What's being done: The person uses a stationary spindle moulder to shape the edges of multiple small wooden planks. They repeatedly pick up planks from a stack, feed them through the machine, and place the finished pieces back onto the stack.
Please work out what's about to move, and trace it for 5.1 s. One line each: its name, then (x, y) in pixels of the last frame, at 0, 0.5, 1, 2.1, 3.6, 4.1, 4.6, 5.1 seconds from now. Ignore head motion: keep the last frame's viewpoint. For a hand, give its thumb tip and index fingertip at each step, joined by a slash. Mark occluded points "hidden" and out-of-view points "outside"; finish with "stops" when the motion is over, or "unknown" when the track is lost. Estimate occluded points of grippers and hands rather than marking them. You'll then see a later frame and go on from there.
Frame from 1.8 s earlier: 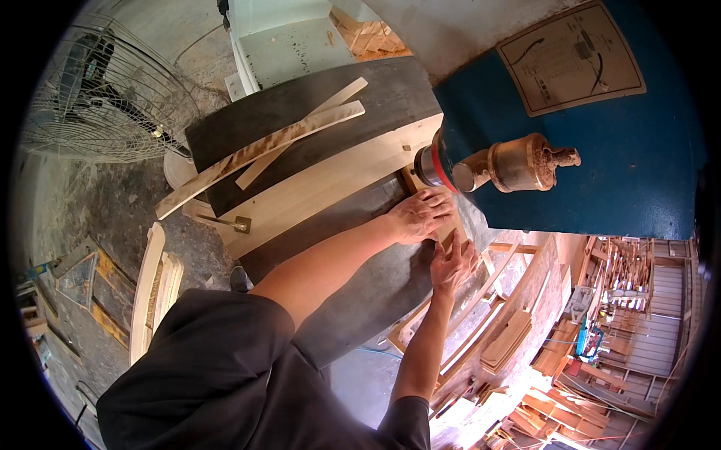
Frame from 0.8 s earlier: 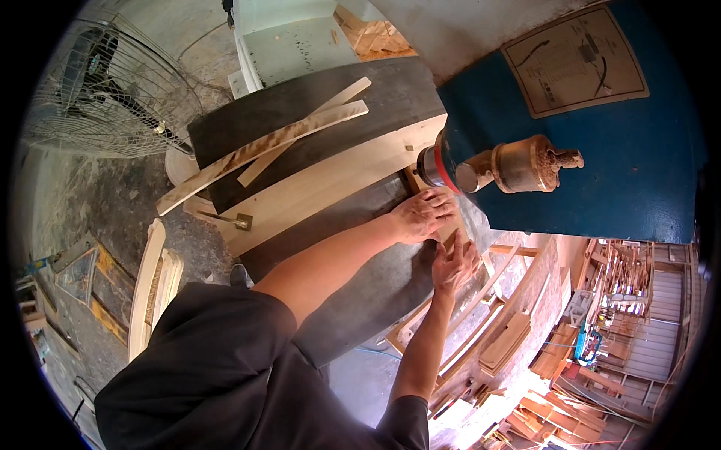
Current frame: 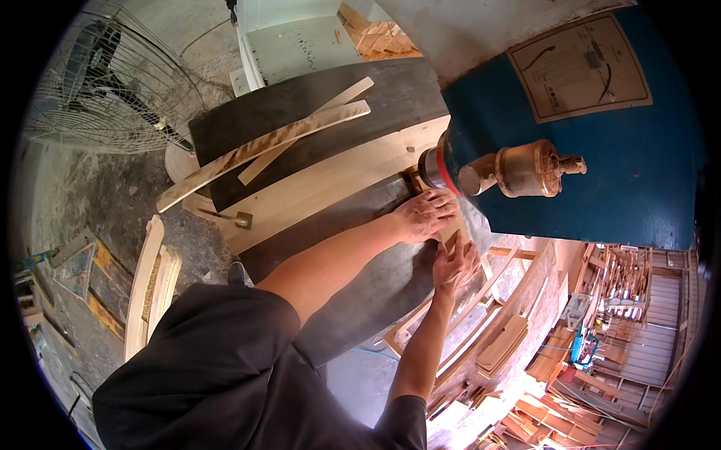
grooved wooden plank: (443, 217) (446, 234) (397, 274) (382, 282) (414, 243) (419, 238) stops
long wooden strip with dark marks: (261, 145) (261, 145) (265, 144) (313, 190) (337, 195) (345, 193) stops
left hand: (439, 240)/(454, 217) (437, 263)/(455, 241) (314, 159)/(310, 150) (309, 215)/(315, 199) (338, 203)/(357, 184) (342, 201)/(364, 183) stops
right hand: (441, 245)/(460, 232) (439, 268)/(460, 258) (384, 302)/(409, 286) (362, 279)/(385, 267) (392, 226)/(416, 209) (397, 225)/(420, 208) stops

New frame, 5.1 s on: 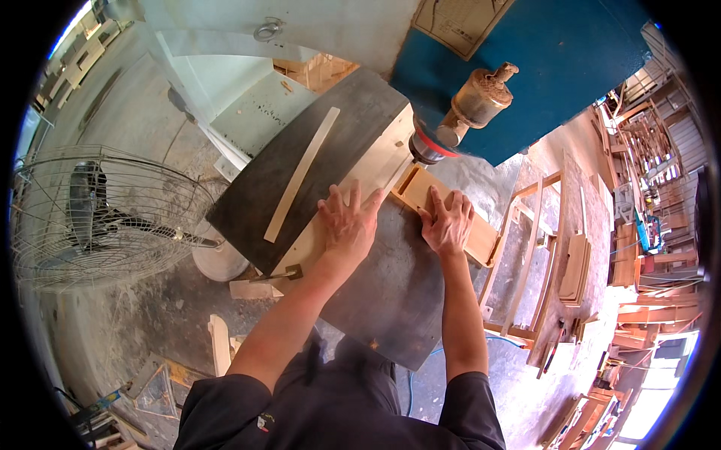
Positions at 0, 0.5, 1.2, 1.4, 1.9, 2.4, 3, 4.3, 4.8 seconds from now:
grooved wooden plank: (448, 211) (450, 211) (450, 209) (450, 208) (453, 205) (453, 204) (455, 204) (458, 199) (460, 198)
right hand: (424, 212)/(434, 187) (424, 211)/(434, 185) (426, 208)/(437, 183) (427, 207)/(437, 182) (429, 203)/(438, 178) (431, 201)/(441, 177) (432, 200)/(441, 175) (436, 194)/(445, 170) (438, 191)/(446, 167)

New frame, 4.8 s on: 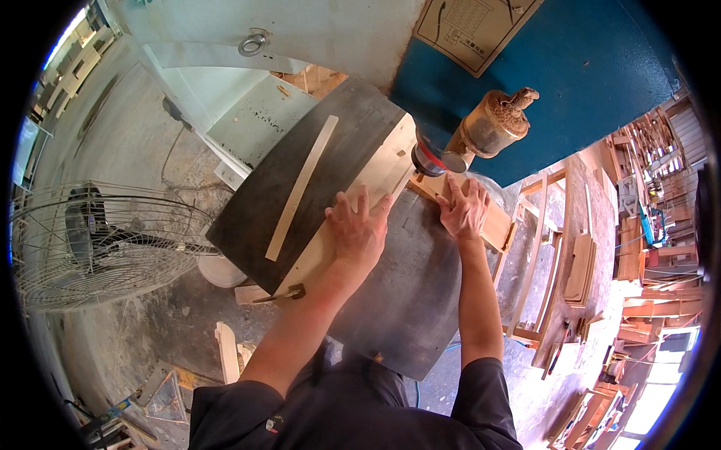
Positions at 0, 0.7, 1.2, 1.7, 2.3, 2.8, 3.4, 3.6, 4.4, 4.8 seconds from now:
grooved wooden plank: (465, 207) (478, 202) (468, 291) (451, 313) (451, 313) (446, 262) (445, 243) (444, 241) (450, 227) (452, 226)
right hand: (442, 199)/(450, 174) (446, 184)/(457, 164) (455, 268)/(483, 252) (430, 252)/(431, 242) (457, 316)/(439, 298) (438, 273)/(444, 249) (423, 238)/(430, 211) (417, 234)/(430, 207) (426, 219)/(437, 193) (422, 218)/(436, 192)

